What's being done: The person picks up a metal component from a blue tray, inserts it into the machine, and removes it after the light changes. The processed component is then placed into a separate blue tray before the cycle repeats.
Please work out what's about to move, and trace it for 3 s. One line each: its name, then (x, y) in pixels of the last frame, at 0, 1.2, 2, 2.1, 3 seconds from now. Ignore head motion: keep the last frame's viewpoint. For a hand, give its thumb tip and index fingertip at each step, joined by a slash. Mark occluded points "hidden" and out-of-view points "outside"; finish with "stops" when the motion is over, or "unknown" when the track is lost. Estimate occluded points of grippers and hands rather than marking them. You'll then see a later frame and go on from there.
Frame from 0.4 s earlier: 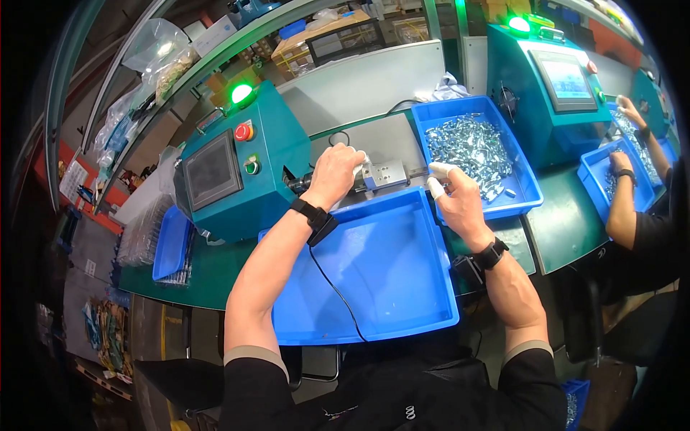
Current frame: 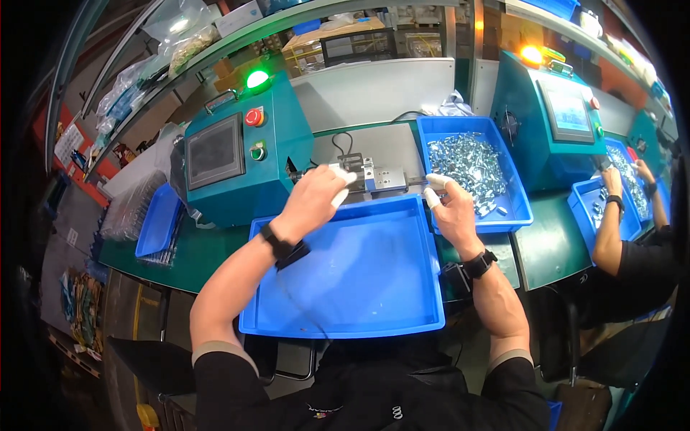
sliding metal fixture block: (384, 178) (362, 179) (377, 178) (380, 175) (390, 180)
left hand: (339, 192)/(349, 180) (226, 272)/(223, 263) stops
right hand: (427, 189)/(428, 174) (367, 192)/(372, 164) (381, 189)/(386, 166) (382, 184)/(389, 163) (397, 145)/(409, 123)

